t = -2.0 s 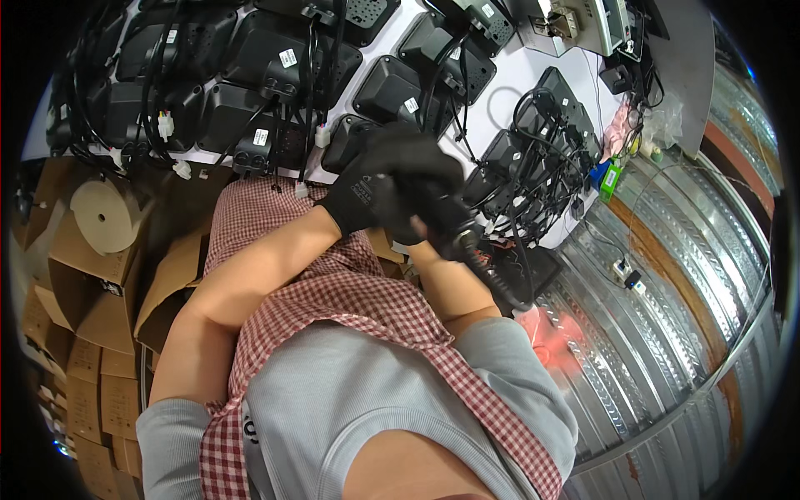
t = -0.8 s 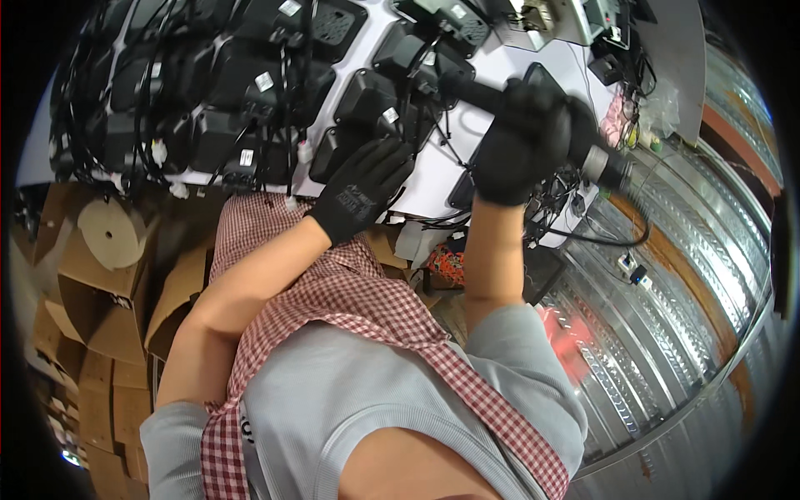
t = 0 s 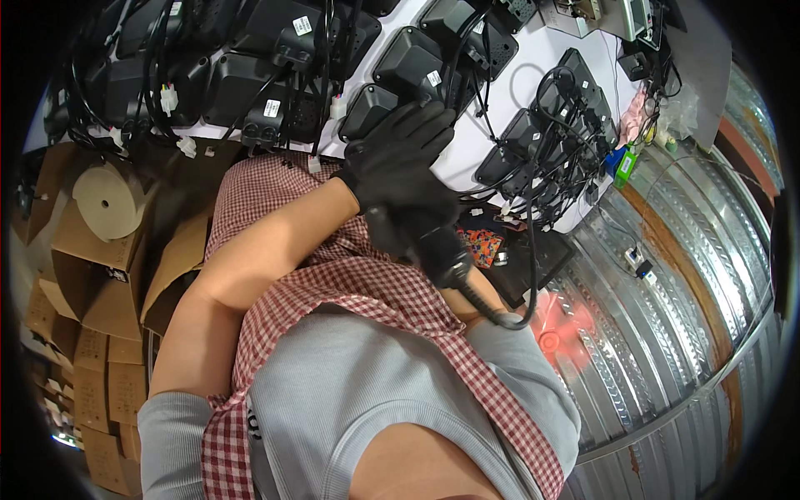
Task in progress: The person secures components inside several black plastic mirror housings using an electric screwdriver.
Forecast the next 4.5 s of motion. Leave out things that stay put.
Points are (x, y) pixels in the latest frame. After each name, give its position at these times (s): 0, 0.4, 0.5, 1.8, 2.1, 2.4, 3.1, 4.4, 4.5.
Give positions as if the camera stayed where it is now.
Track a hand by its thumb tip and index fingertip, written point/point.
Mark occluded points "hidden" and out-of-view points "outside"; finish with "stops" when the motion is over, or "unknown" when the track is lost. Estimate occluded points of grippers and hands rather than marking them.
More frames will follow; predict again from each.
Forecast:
black corded electric screwdriver: (428, 235) (351, 219) (380, 177) (499, 188) (530, 204) (614, 156) (672, 97) (661, 40) (656, 42)
left hand: (430, 179)/(449, 131) (395, 228)/(419, 188) (374, 223)/(394, 189) outside outside outside outside outside outside
right hand: (355, 221)/(373, 199) (337, 188)/(342, 157) (365, 165)/(374, 130) (489, 185)/(486, 159) (518, 194)/(533, 163) (617, 136)/(629, 113) (682, 75)/(687, 72) (672, 26)/(683, 33) (668, 31)/(678, 39)

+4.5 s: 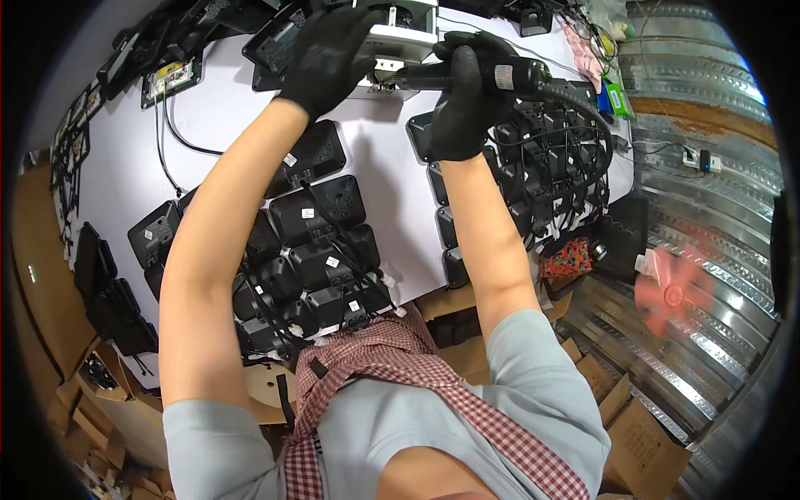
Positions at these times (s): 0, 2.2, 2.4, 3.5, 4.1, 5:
black corded electric screwdriver: (470, 77) (303, 107) (322, 73) (601, 233) (589, 224) (476, 68)
left hand: (371, 50)/(383, 15) (275, 181)/(277, 143) (274, 178)/(271, 139) (478, 3)/outside (394, 31)/(392, 28) (268, 213)/(260, 167)
right hand: (463, 52)/(476, 38) (285, 105)/(293, 94) (317, 71)/(321, 83) (600, 228)/(601, 218) (592, 209)/(591, 197) (478, 42)/(496, 29)

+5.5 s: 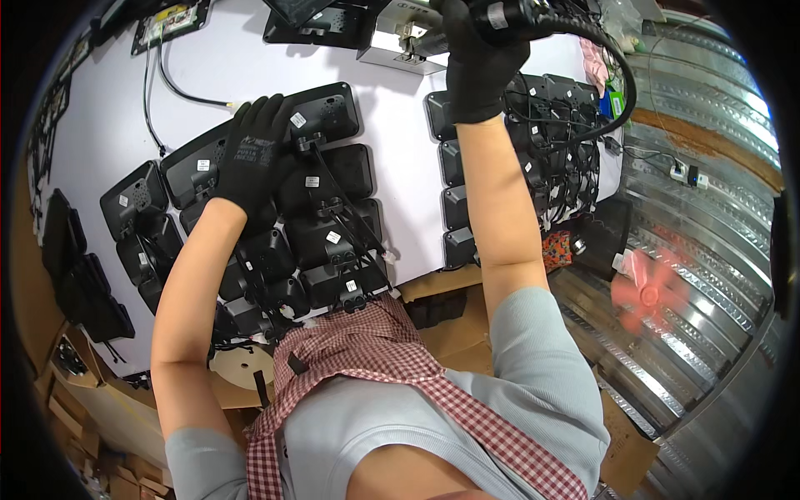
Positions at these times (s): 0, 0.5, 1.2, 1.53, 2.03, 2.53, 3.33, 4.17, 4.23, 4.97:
black corded electric screwdriver: (475, 25) (472, 56) (438, 126) (426, 127) (453, 96) (482, 72) (445, 151) (394, 185) (382, 199) (478, 108)
left hand: (288, 152)/(296, 98) (287, 146)/(297, 96) (290, 143)/(298, 94) (290, 142)/(298, 93) (289, 147)/(287, 99) (299, 208)/(304, 156) (301, 208)/(307, 158) (301, 199)/(307, 157) (301, 196)/(306, 155) (305, 194)/(307, 154)
right hand: (461, 14)/(471, 6) (457, 28)/(477, 13) (414, 103)/(425, 83) (381, 108)/(380, 102) (462, 76)/(441, 64) (456, 52)/(467, 37) (416, 135)/(422, 117) (352, 176)/(356, 155) (343, 191)/(345, 169) (445, 89)/(457, 72)

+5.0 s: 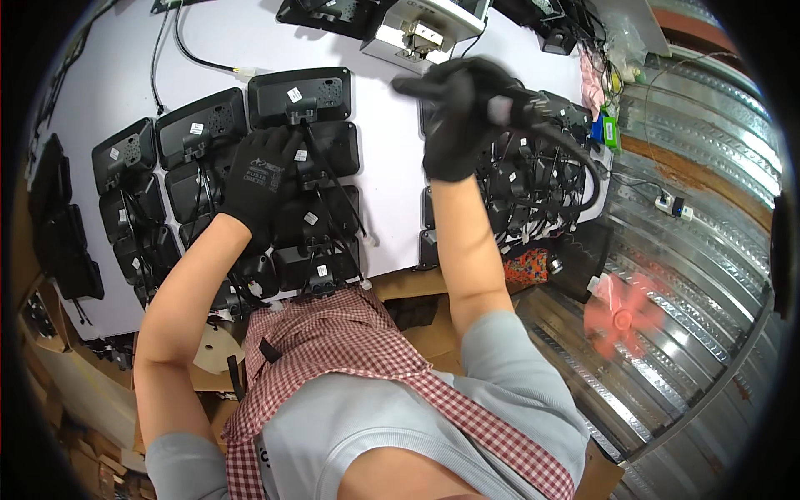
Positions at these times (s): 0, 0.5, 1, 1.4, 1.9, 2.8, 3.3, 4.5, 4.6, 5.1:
black corded electric screwdriver: (470, 100) (466, 124) (427, 171) (391, 178) (488, 57) (423, 213) (399, 220) (445, 225) (439, 223) (423, 217)
black mirror housing with cables: (312, 216) (312, 216) (312, 216) (312, 216) (312, 216) (312, 218) (311, 206) (326, 191) stops
left hand: (289, 171)/(298, 132) (290, 176)/(299, 125) (291, 173)/(299, 125) (292, 174)/(299, 124) (288, 174)/(298, 125) (294, 211)/(298, 185) (284, 228)/(286, 180) (307, 222)/(294, 174) stops
right hand: (440, 78)/(454, 64) (445, 100)/(462, 82) (397, 160)/(406, 144) (358, 174)/(365, 154) (475, 45)/(481, 32) (390, 199)/(406, 183) (355, 211)/(363, 202) (420, 213)/(432, 194) (414, 212)/(428, 195) (381, 212)/(388, 206)

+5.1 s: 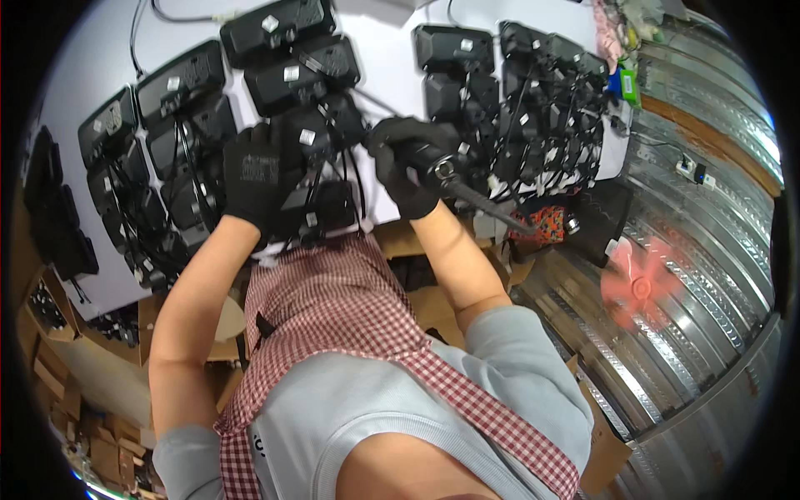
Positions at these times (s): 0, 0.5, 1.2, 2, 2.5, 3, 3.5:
black corded electric screwdriver: (418, 155) outside (429, 230) (412, 230) (376, 227) (514, 24) (465, 7)
black mirror housing with cables: (311, 211) (311, 211) (311, 215) (313, 219) (312, 210) (319, 195) (321, 197)
left hand: (298, 168)/(280, 123) (298, 170)/(280, 124) (296, 222)/(300, 205) (308, 205)/(317, 178) (288, 223)/(286, 190) (300, 216)/(293, 176) (301, 211)/(292, 175)
right hand: (370, 151)/(376, 143) outside (411, 221)/(429, 194) (389, 214)/(407, 197) (341, 218)/(346, 205) (487, 0)/outside (443, 2)/outside

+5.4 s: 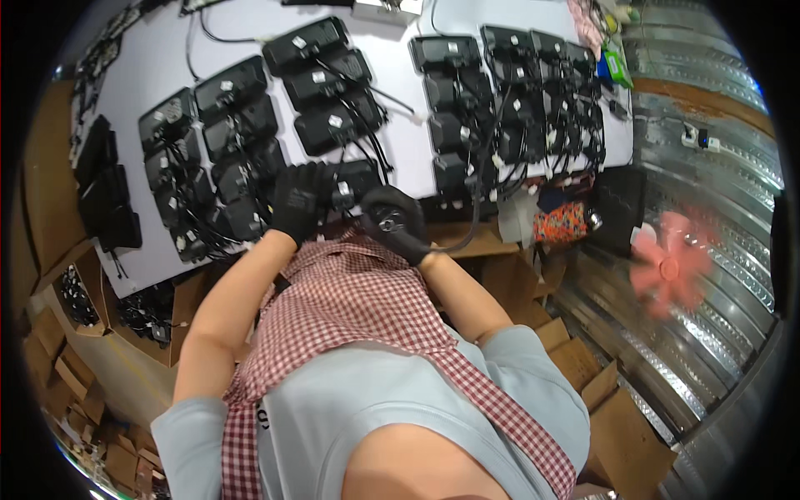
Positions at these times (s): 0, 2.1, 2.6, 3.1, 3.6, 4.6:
black corded electric screwdriver: (385, 220) (298, 12) (295, 12) outside (312, 38) outside
left hand: (325, 193)/(327, 168) (354, 67)/(346, 46) (351, 71)/(339, 51) (351, 71)/(346, 47) (353, 64)/(352, 52) (351, 73)/(347, 47)
right hand: (364, 217)/(366, 204) (268, 25)/(270, 14) (271, 17)/(277, 1) outside (288, 44)/(295, 21) outside

